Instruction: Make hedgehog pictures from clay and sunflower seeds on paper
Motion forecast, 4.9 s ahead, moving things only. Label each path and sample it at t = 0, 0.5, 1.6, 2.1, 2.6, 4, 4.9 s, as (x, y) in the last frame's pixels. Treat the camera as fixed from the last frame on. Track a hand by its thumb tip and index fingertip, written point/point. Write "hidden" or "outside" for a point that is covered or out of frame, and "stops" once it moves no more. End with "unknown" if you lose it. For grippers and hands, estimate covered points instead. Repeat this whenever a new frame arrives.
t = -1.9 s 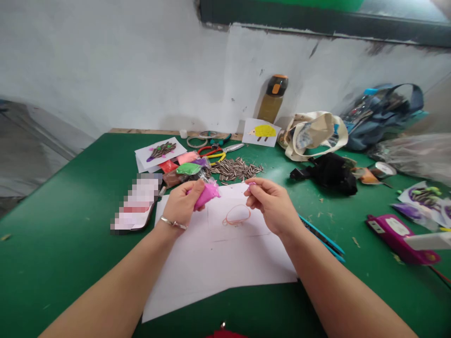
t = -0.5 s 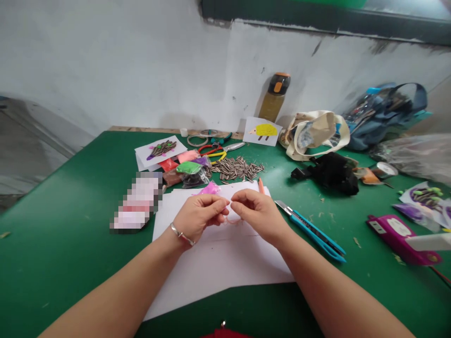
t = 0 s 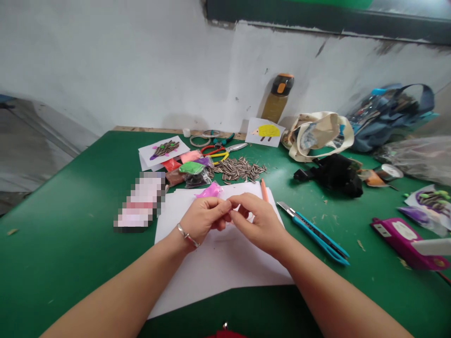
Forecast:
left hand: (234, 202)/(231, 215) (237, 206)/(233, 215) (238, 207)/(234, 218) (238, 208)/(234, 217) (240, 212)/(232, 223) (237, 207)/(233, 211) (238, 208)/(233, 217)
right hand: (234, 213)/(226, 210) (234, 211)/(226, 206) (235, 208)/(234, 214) (238, 209)/(238, 213) (234, 208)/(235, 216) (235, 206)/(234, 212) (234, 207)/(233, 206)

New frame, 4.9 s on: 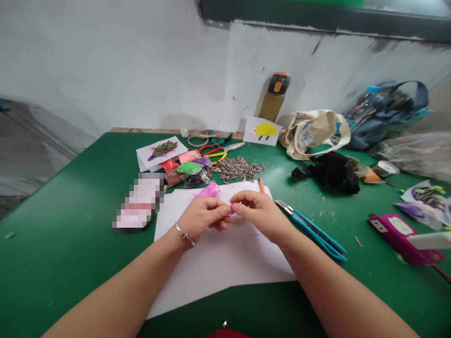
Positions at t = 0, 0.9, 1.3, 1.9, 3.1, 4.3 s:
small piece of pink clay: (230, 208) (232, 213) (234, 210) (234, 209) (235, 215) (233, 218)
left hand: (235, 207)/(231, 216) (237, 211)/(232, 220) (236, 210)/(231, 218) (235, 211)/(232, 218) (224, 201)/(224, 208) (229, 220)/(230, 225)
right hand: (232, 206)/(231, 205) (235, 208)/(236, 215) (235, 203)/(237, 212) (235, 205)/(236, 211) (239, 209)/(240, 217) (239, 212)/(236, 219)

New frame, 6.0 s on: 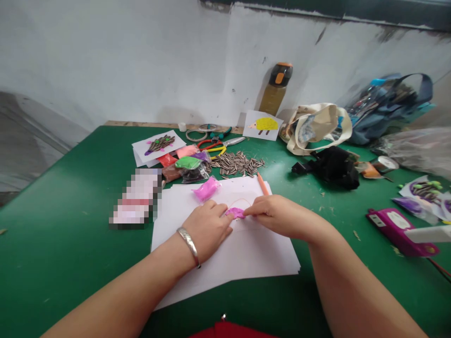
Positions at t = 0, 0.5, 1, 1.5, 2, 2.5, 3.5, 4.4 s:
left hand: (231, 227)/(233, 219) (230, 227)/(233, 219) (230, 228)/(233, 218) (231, 229)/(234, 218) (232, 232)/(236, 217) (230, 226)/(226, 227) (227, 226)/(220, 232) (227, 227)/(220, 231)
right hand: (257, 216)/(243, 220) (258, 213)/(244, 218) (244, 213)/(250, 217) (249, 212)/(251, 216) (245, 209)/(250, 216) (250, 208)/(244, 216) (248, 217)/(230, 216) (236, 214)/(242, 220)

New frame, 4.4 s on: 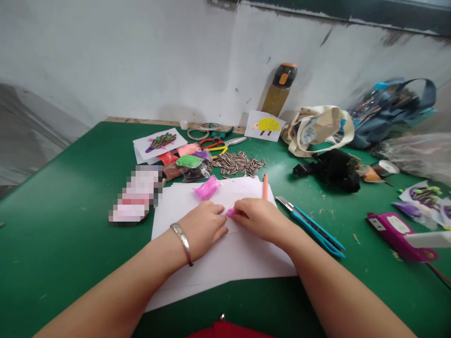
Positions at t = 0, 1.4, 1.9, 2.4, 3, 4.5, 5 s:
left hand: (227, 227)/(220, 231) (229, 227)/(221, 232) (229, 227)/(221, 232) (228, 230)/(230, 223) (229, 232)/(236, 215) (229, 234)/(236, 217) (230, 235)/(235, 218)
right hand: (237, 214)/(243, 220) (244, 212)/(231, 214) (253, 207)/(235, 207) (255, 213)/(236, 213) (257, 214)/(239, 215) (243, 211)/(250, 215) (241, 210)/(249, 214)

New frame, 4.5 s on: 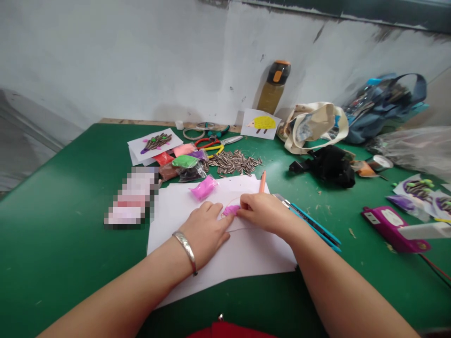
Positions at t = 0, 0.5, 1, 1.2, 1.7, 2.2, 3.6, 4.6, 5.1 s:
left hand: (227, 233)/(232, 216) (227, 234)/(232, 217) (226, 235)/(234, 217) (226, 235)/(233, 217) (226, 235)/(233, 218) (226, 235)/(232, 218) (225, 231)/(217, 233) (226, 230)/(217, 233) (226, 232)/(231, 217)
right hand: (240, 210)/(247, 213) (238, 209)/(246, 213) (246, 212)/(251, 214) (247, 212)/(251, 214) (248, 208)/(251, 214) (243, 203)/(249, 212) (230, 212)/(245, 213) (236, 206)/(247, 212) (254, 210)/(242, 211)

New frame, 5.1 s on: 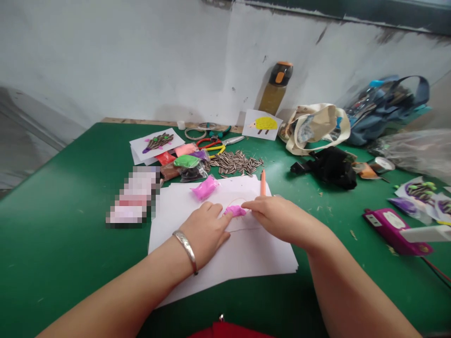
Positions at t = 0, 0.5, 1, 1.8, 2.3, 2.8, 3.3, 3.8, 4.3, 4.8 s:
packet of pink clay: (206, 188) (206, 188) (206, 188) (214, 188) (228, 195) (223, 200) (221, 202) (220, 197) (220, 201) (217, 195)
left hand: (227, 232)/(232, 218) (228, 232)/(232, 218) (228, 233)/(231, 218) (216, 197)/(218, 180) (230, 201)/(233, 190) (232, 199)/(234, 202) (233, 201)/(230, 204) (225, 189)/(222, 199) (225, 189)/(225, 196) (222, 184)/(223, 189)
right hand: (256, 211)/(243, 211) (254, 213)/(237, 211) (251, 216)/(233, 211) (249, 196)/(241, 200) (249, 190)/(240, 193) (241, 197)/(240, 199) (237, 204)/(241, 208) (239, 194)/(228, 191) (233, 206)/(225, 199) (230, 202)/(222, 196)

